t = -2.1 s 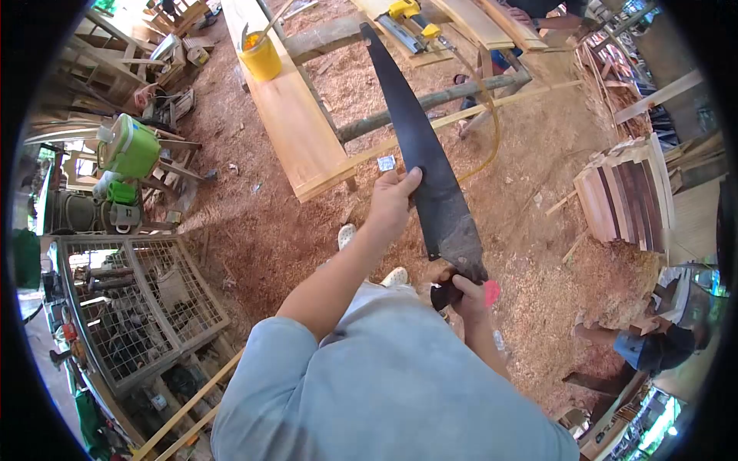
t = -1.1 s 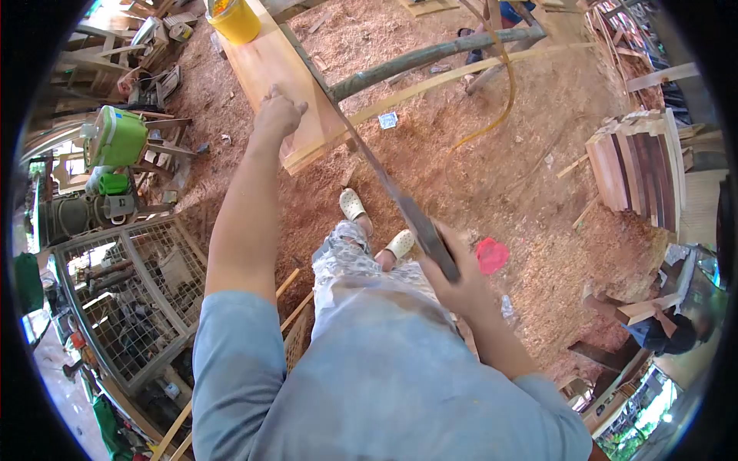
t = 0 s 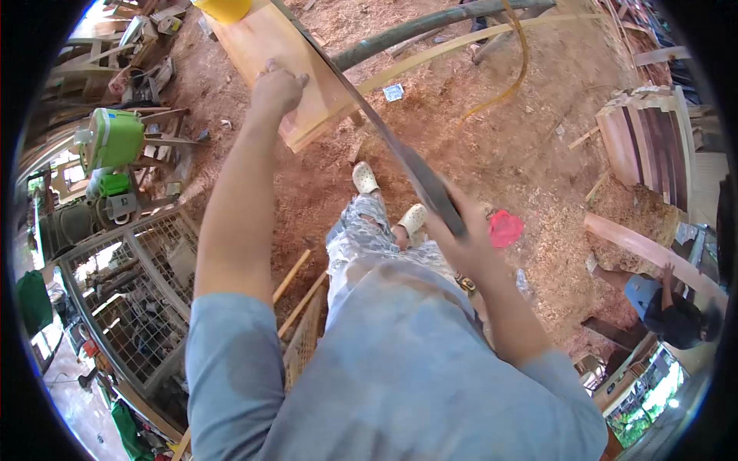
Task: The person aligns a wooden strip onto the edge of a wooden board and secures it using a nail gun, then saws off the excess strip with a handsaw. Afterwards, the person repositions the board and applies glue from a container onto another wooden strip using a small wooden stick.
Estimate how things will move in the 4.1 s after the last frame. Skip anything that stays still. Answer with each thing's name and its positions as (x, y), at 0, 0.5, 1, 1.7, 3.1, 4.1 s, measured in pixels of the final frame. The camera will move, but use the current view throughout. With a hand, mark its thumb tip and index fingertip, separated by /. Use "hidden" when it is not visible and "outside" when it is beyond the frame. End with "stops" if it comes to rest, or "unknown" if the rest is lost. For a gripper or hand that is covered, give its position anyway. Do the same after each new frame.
handsaw with dark blade: (386, 136) (367, 104) (431, 201) (412, 169) (436, 191) hidden
long thin wooden strip: (467, 39) (475, 37) (482, 36) (481, 47) (451, 77) (497, 50)
left hand: (308, 70)/(283, 74) (404, 63)/(397, 54) (385, 81)/(384, 66) (375, 77)/(377, 70) (396, 84)/(392, 82) (402, 124)/(391, 128)
right hand: (430, 215)/(429, 178) (382, 149)/(390, 109) (475, 298)/(482, 256) (433, 234)/(438, 189) (464, 267)/(467, 222) (505, 321)/(501, 323)

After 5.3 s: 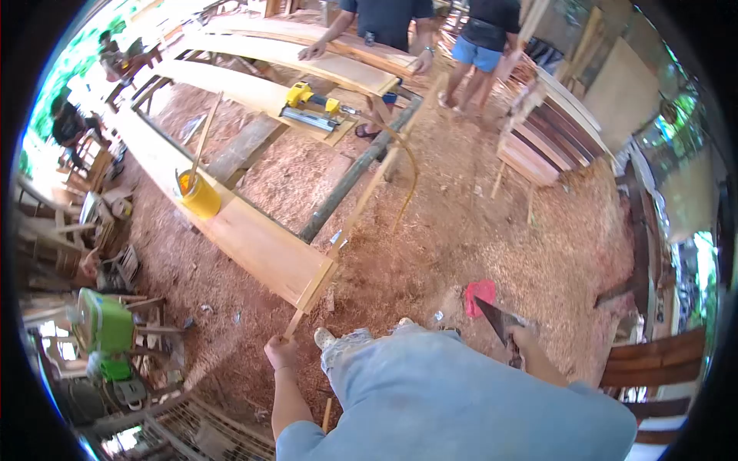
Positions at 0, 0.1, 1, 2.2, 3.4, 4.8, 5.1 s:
handsaw with dark blade: (496, 319) (490, 322) (449, 379) (410, 190) (377, 136) stops
long thin wooden strip: (375, 182) (358, 186) (340, 185) (317, 185) stops
yellow glue container with stick: (198, 194) (198, 194) (198, 194) (198, 194) (198, 194) (227, 145) (225, 145)
left hand: (293, 335)/(287, 339) (285, 333)/(280, 337) (256, 317)/(249, 325) (276, 388)/(274, 392) (275, 428)/(273, 432) (239, 143)/(225, 137) (234, 165)/(219, 166)
right hand: (507, 329)/(509, 334) (501, 331)/(502, 337) (466, 388)/(462, 395) (451, 236)/(438, 243) (382, 158)/(368, 159) (423, 333)/(425, 333) (433, 368)/(433, 370)

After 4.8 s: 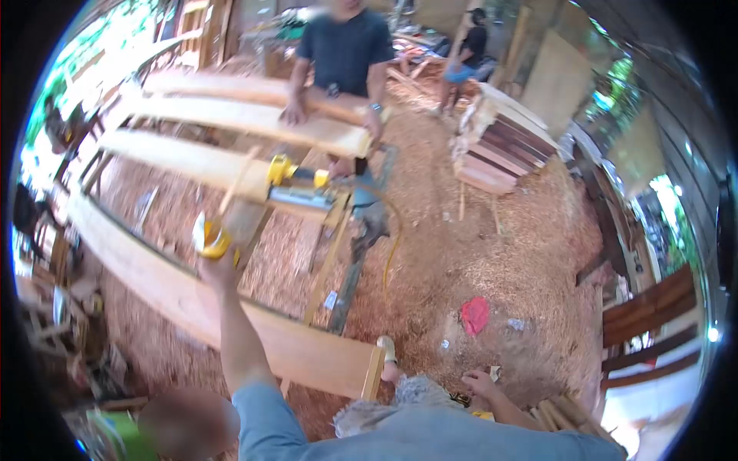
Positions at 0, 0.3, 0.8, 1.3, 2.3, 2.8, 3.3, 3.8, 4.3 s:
long wide wooden board: (194, 304) (194, 304) (198, 319) (164, 309) (194, 308) (216, 315) (240, 332) (224, 328) (220, 330)
left hand: (231, 240)/(212, 235) (236, 269)/(215, 272) (305, 355)/(287, 352) (215, 325)/(201, 318) (153, 289)/(164, 289) (148, 289)/(163, 291) (151, 290)/(164, 300) (153, 295)/(166, 304) (157, 287)/(169, 298)
right hand: (464, 374)/(463, 372) (476, 396)/(474, 397) (418, 408)/(421, 412) (312, 354)/(305, 343) (288, 319)/(294, 320) (288, 325)/(296, 329) (372, 363)/(385, 342) (377, 375)/(391, 348) (361, 421)/(381, 395)

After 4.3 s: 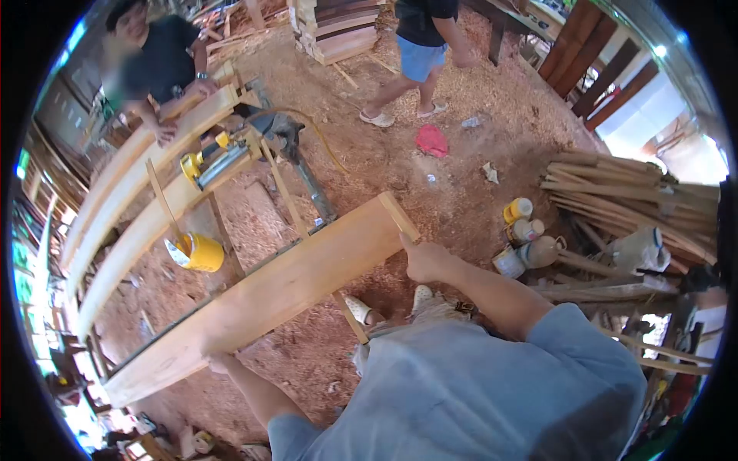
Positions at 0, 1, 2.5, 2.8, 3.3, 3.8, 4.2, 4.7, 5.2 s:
long wide wooden board: (258, 309) (276, 299) (241, 316) (237, 319) (244, 316) (247, 315) (246, 312) (250, 308) (262, 302)
left hand: (201, 347)/(216, 346) (379, 222)/(388, 221) (272, 264)/(268, 274) (272, 264)/(269, 275) (271, 264)/(269, 275) (275, 264)/(270, 274) (276, 263)/(269, 272) (291, 258)/(275, 267) (361, 244)/(335, 252)
right hand: (414, 262)/(407, 230) (481, 258)/(471, 246) (399, 206)/(384, 199) (391, 204)/(381, 196) (399, 223)/(400, 222) (398, 222)/(398, 219) (414, 225)/(411, 220) (413, 240)/(405, 236) (410, 203)/(391, 187)

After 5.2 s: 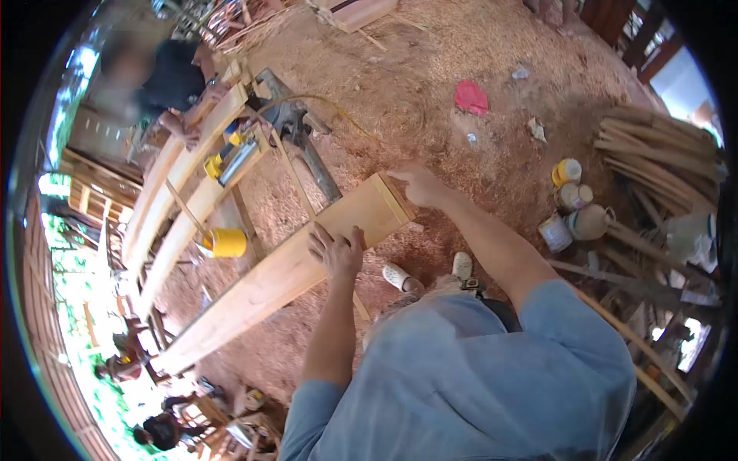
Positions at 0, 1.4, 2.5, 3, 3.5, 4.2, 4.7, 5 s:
long wide wooden board: (277, 281) (277, 281) (270, 287) (266, 290) (270, 287) (286, 270) (289, 268) (272, 284)
left hand: (358, 226)/(339, 233) (344, 223)/(333, 236) (338, 224)/(329, 231) (334, 225)/(331, 231) (337, 216)/(340, 218) (395, 213)/(393, 204) (398, 250)/(396, 257) (411, 233)/(404, 238)
right hand: (411, 179)/(389, 164) (405, 168)/(393, 183) (387, 184)/(386, 179) (381, 192)/(369, 175) (405, 234)/(404, 217) (415, 188)/(399, 174) (423, 236)/(420, 225) (435, 222)/(434, 220)

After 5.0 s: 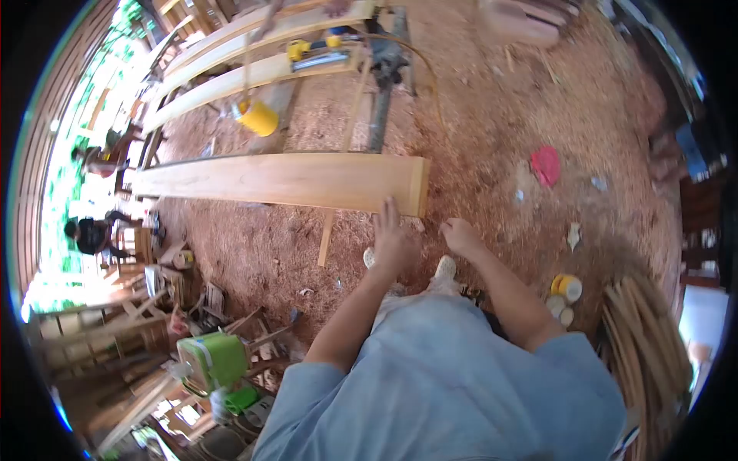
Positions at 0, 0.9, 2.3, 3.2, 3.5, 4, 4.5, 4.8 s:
long wide wooden board: (271, 180) (218, 182) (308, 285) (182, 174) (253, 252) (205, 244) (180, 199) (198, 184)
left hand: (415, 229)/(405, 228) (279, 245)/(287, 252) (215, 197)/(240, 186) (199, 272)/(204, 263) (228, 279)/(212, 269) (208, 230)/(205, 224) (192, 170)/(195, 174) (213, 163)/(218, 163)
right hand: (439, 236)/(439, 234) (319, 157)/(331, 140) (420, 330)/(428, 334) (556, 267)/(564, 173) (717, 222)/(655, 73) (433, 263)/(441, 248) (262, 230)/(272, 215) (255, 195)/(262, 192)

